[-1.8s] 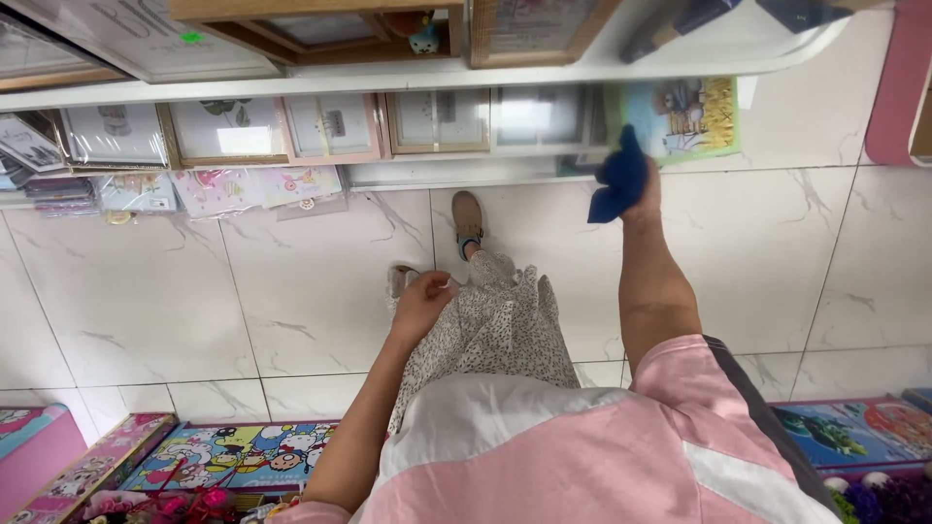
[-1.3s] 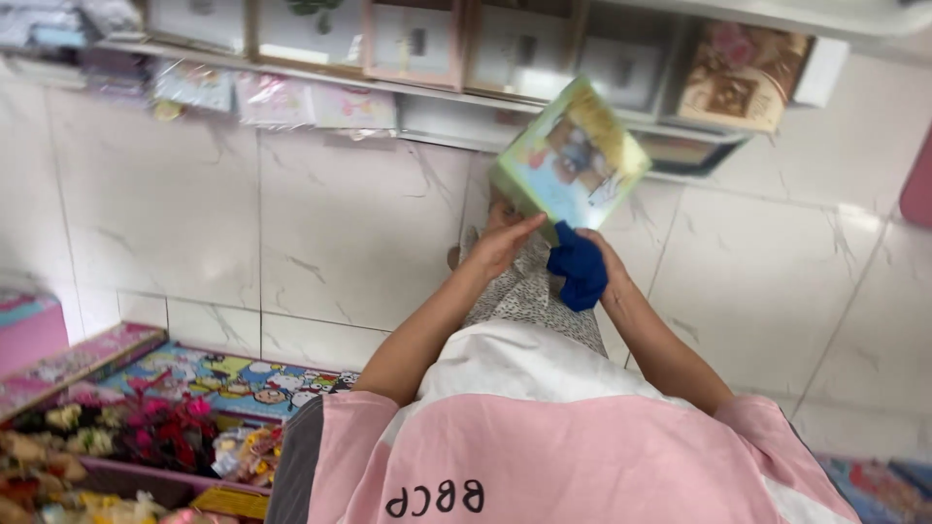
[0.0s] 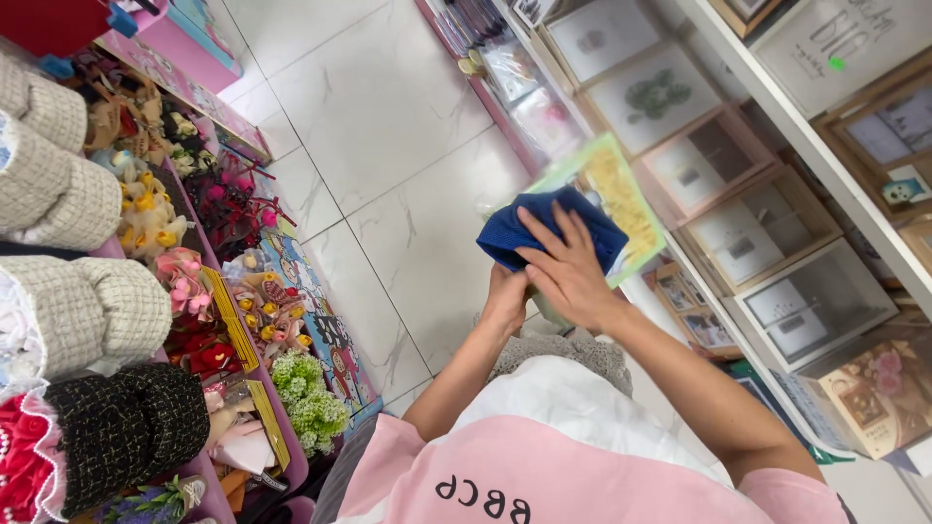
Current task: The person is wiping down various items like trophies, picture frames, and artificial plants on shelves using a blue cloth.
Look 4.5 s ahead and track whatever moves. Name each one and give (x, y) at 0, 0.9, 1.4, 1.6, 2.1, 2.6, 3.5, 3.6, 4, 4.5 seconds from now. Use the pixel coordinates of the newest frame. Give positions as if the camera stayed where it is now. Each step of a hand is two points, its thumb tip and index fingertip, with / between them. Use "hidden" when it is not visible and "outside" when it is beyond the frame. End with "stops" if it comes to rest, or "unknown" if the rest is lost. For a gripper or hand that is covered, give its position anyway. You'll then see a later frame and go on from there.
blue cloth: (550, 230) (614, 180) (618, 214) (625, 266) (728, 183) (716, 239) (682, 374) (691, 382) (798, 412) (856, 405)
green teddy bear photo album box: (590, 218) (606, 271) (560, 209) (576, 194) (640, 231) (621, 242) (708, 294) (729, 316) (873, 401) (928, 410)
left hand: (540, 268)/(530, 239) (571, 301)/(551, 256) (546, 258)/(524, 234) (544, 251)/(529, 226) (566, 270)/(585, 262) (558, 263)/(568, 254) (668, 306)/(645, 285) (681, 310)/(648, 291) (683, 326)/(671, 328) (692, 337)/(687, 339)
right hand: (536, 260)/(527, 238) (605, 186)/(607, 186) (582, 244)/(604, 210) (622, 252)/(633, 227) (768, 207)/(726, 178) (732, 254)/(706, 231) (708, 346)/(689, 330) (727, 360)/(707, 345) (849, 412)/(825, 397) (910, 407)/(884, 394)

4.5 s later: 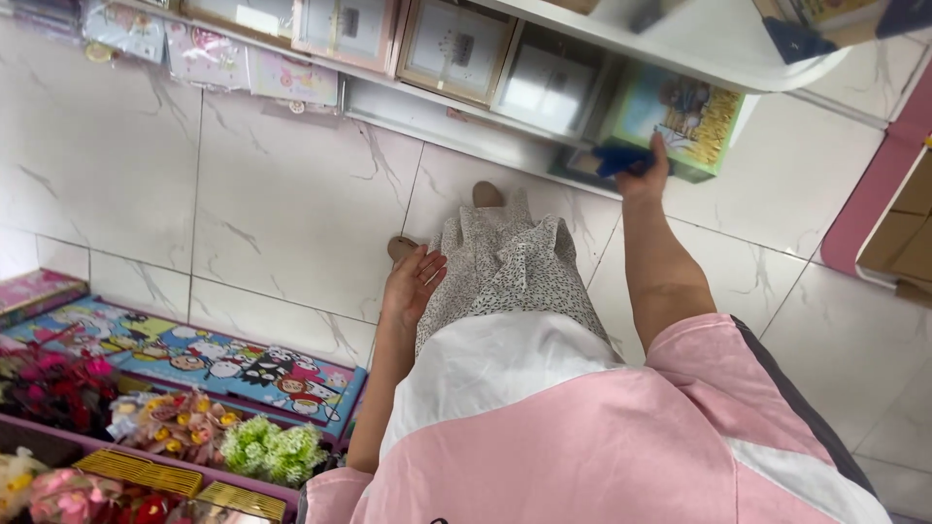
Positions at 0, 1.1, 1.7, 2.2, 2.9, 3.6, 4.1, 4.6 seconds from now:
blue cloth: (622, 159) hidden (413, 190) (336, 230) (267, 250) (160, 523) outside outside
left hand: (419, 251)/(426, 247) (397, 278)/(404, 271) (328, 402)/(333, 399) outside outside outside outside outside
right hand: (658, 131)/(641, 128) (509, 171)/(505, 172) (405, 194)/(416, 194) (338, 245)/(359, 245) (265, 277)/(276, 263) outside/(145, 521) outside outside

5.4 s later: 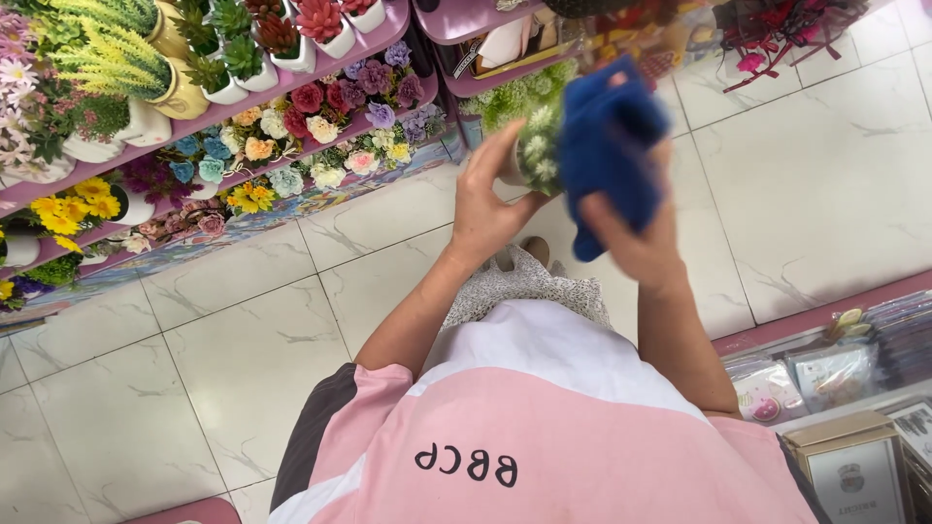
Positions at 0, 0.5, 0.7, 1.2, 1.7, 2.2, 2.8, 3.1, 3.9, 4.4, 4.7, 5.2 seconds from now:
blue cloth: (612, 153) (702, 126) (671, 141) (622, 144) (577, 185) (646, 173) (656, 169) (634, 160) (562, 162) (534, 168) (495, 108) (419, 82)
small potted plant with white-tipped green foliage: (542, 150) (554, 143) (526, 114) (527, 111) (502, 94) outside outside outside stops
red succulent in white pot: (323, 23) (323, 23) (323, 23) (323, 23) (323, 23) (323, 23) (323, 23) (323, 23) (322, 13) (327, 20) (341, 46) (312, 77)
left hand: (550, 188)/(523, 118) (565, 198)/(546, 132) (556, 175)/(534, 128) (538, 177)/(538, 129) (529, 146)/(503, 104) (474, 15)/(431, 4) (483, 27)/(427, 8) (383, 50)/(344, 62) (354, 21)/(309, 33) (364, 42)/(316, 37) (374, 81)/(339, 55) (360, 129)/(314, 79)
right hand: (589, 195)/(609, 121) (714, 133)/(711, 91) (662, 163)/(661, 121) (621, 155)/(604, 129) (597, 147)/(561, 159) (667, 144)/(633, 151) (673, 140)/(641, 150) (646, 130)/(619, 142) (569, 133)/(550, 145) (539, 139)/(524, 150) (501, 98)/(479, 93) (405, 111)/(410, 77)

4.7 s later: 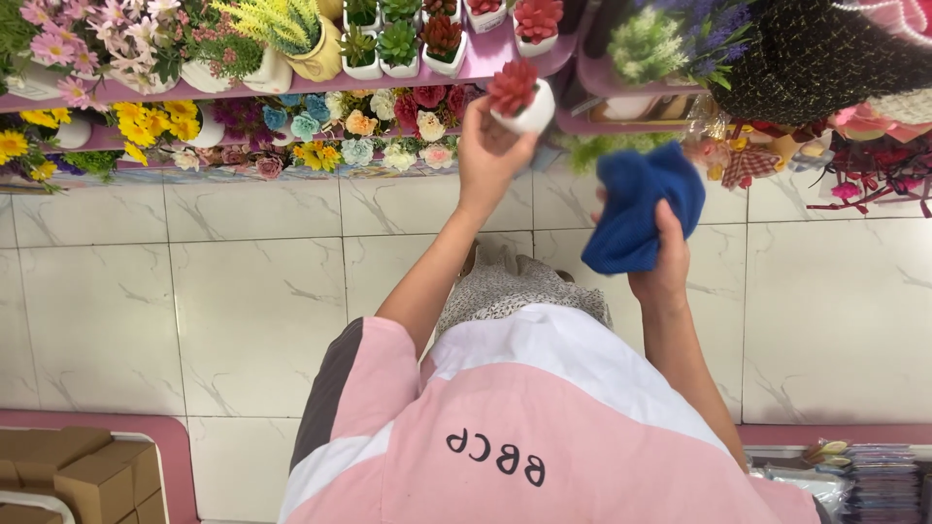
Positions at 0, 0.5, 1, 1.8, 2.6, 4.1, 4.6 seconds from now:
blue cloth: (644, 204) (584, 158) (591, 143) (535, 193) (528, 201) (632, 167) (647, 161)
red succulent in white pot: (518, 96) (512, 145) (447, 159) (452, 193) (433, 160) (489, 43) (489, 35)
left hand: (531, 135)/(504, 96) (527, 198)/(500, 136) (462, 220)/(439, 145) (455, 237)/(449, 150) (456, 198)/(421, 140) (514, 62)/(468, 58) (507, 67)/(471, 63)
right hand: (660, 203)/(628, 180) (559, 180)/(574, 148) (603, 144)/(577, 104) (548, 199)/(537, 154) (519, 195)/(524, 165) (628, 156)/(622, 150) (639, 148)/(633, 145)

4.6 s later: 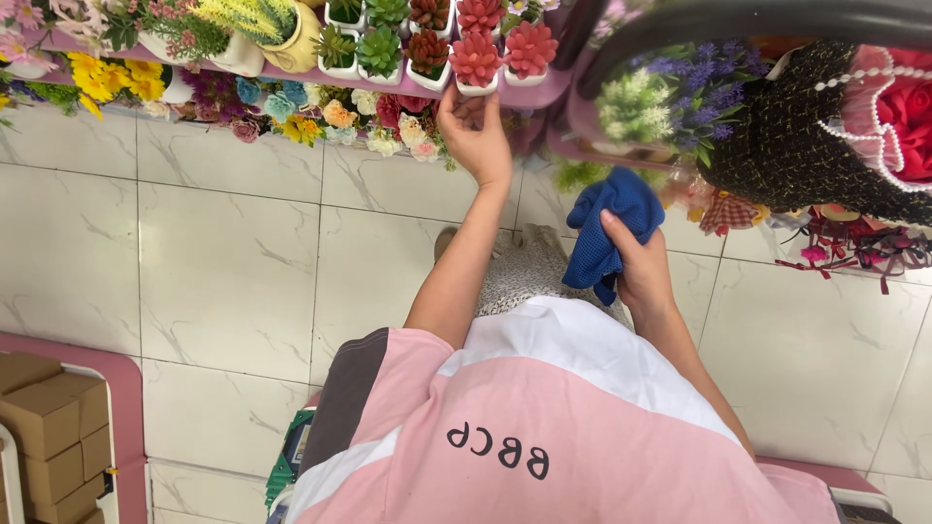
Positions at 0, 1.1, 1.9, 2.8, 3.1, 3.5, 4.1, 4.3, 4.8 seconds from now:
blue cloth: (612, 229) (620, 232) (612, 232) (571, 180) (550, 220) (525, 242) (501, 245) (499, 239) (528, 239)
red succulent in white pot: (529, 52) (529, 59) (532, 91) (516, 177) (510, 186) (485, 205) (439, 204) (440, 213) (471, 212)
left hand: (493, 96)/(456, 84) (548, 90)/(502, 83) (551, 114)/(507, 96) (523, 218)/(484, 168) (510, 230)/(478, 170) (483, 248)/(455, 186) (451, 254)/(412, 174) (450, 254)/(415, 179) (480, 256)/(464, 186)
right hand: (606, 216)/(603, 208) (615, 222)/(612, 212) (622, 212)/(603, 202) (572, 175)/(547, 152) (569, 154)/(529, 134) (518, 166)/(474, 147) (479, 179)/(435, 161) (490, 184)/(445, 163) (542, 182)/(488, 169)

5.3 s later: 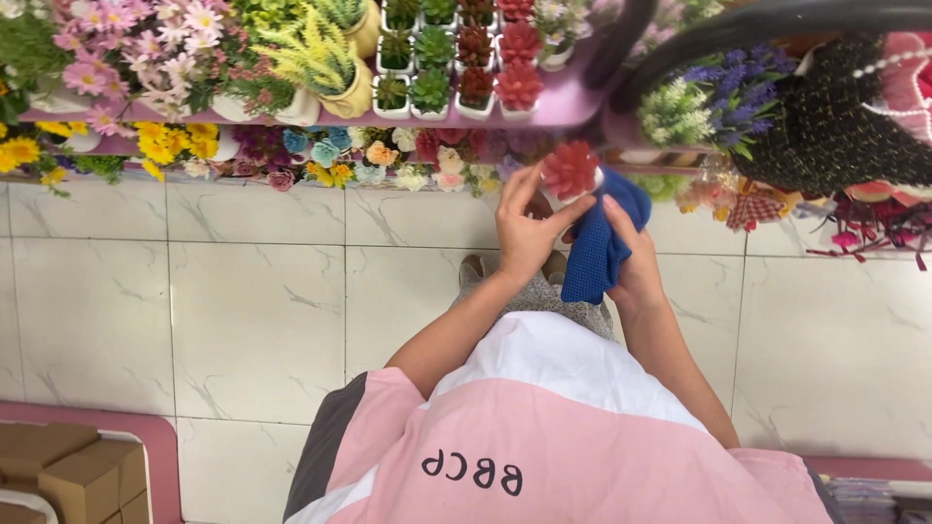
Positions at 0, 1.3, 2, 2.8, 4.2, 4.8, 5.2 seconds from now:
blue cloth: (603, 236) (659, 240) (630, 242) (503, 243) (484, 241) (445, 182) (445, 177)
red succulent in white pot: (571, 172) (569, 89) stops
yellow-green fern in yellow pot: (329, 70) (329, 70) (329, 70) (329, 70) (323, 66) (319, 145) (370, 224)
left hand: (586, 200)/(554, 157) (586, 125)/(539, 113) (539, 155)/(516, 150) (347, 115)/(317, 122) (352, 69)/(286, 85) (360, 182)/(334, 139) (401, 255)/(345, 201)
right hand: (613, 202)/(587, 201) (658, 218)/(636, 220) (624, 220)/(605, 225) (489, 219)/(483, 224) (476, 213)/(469, 221) (448, 184)/(428, 159) (435, 189)/(430, 172)

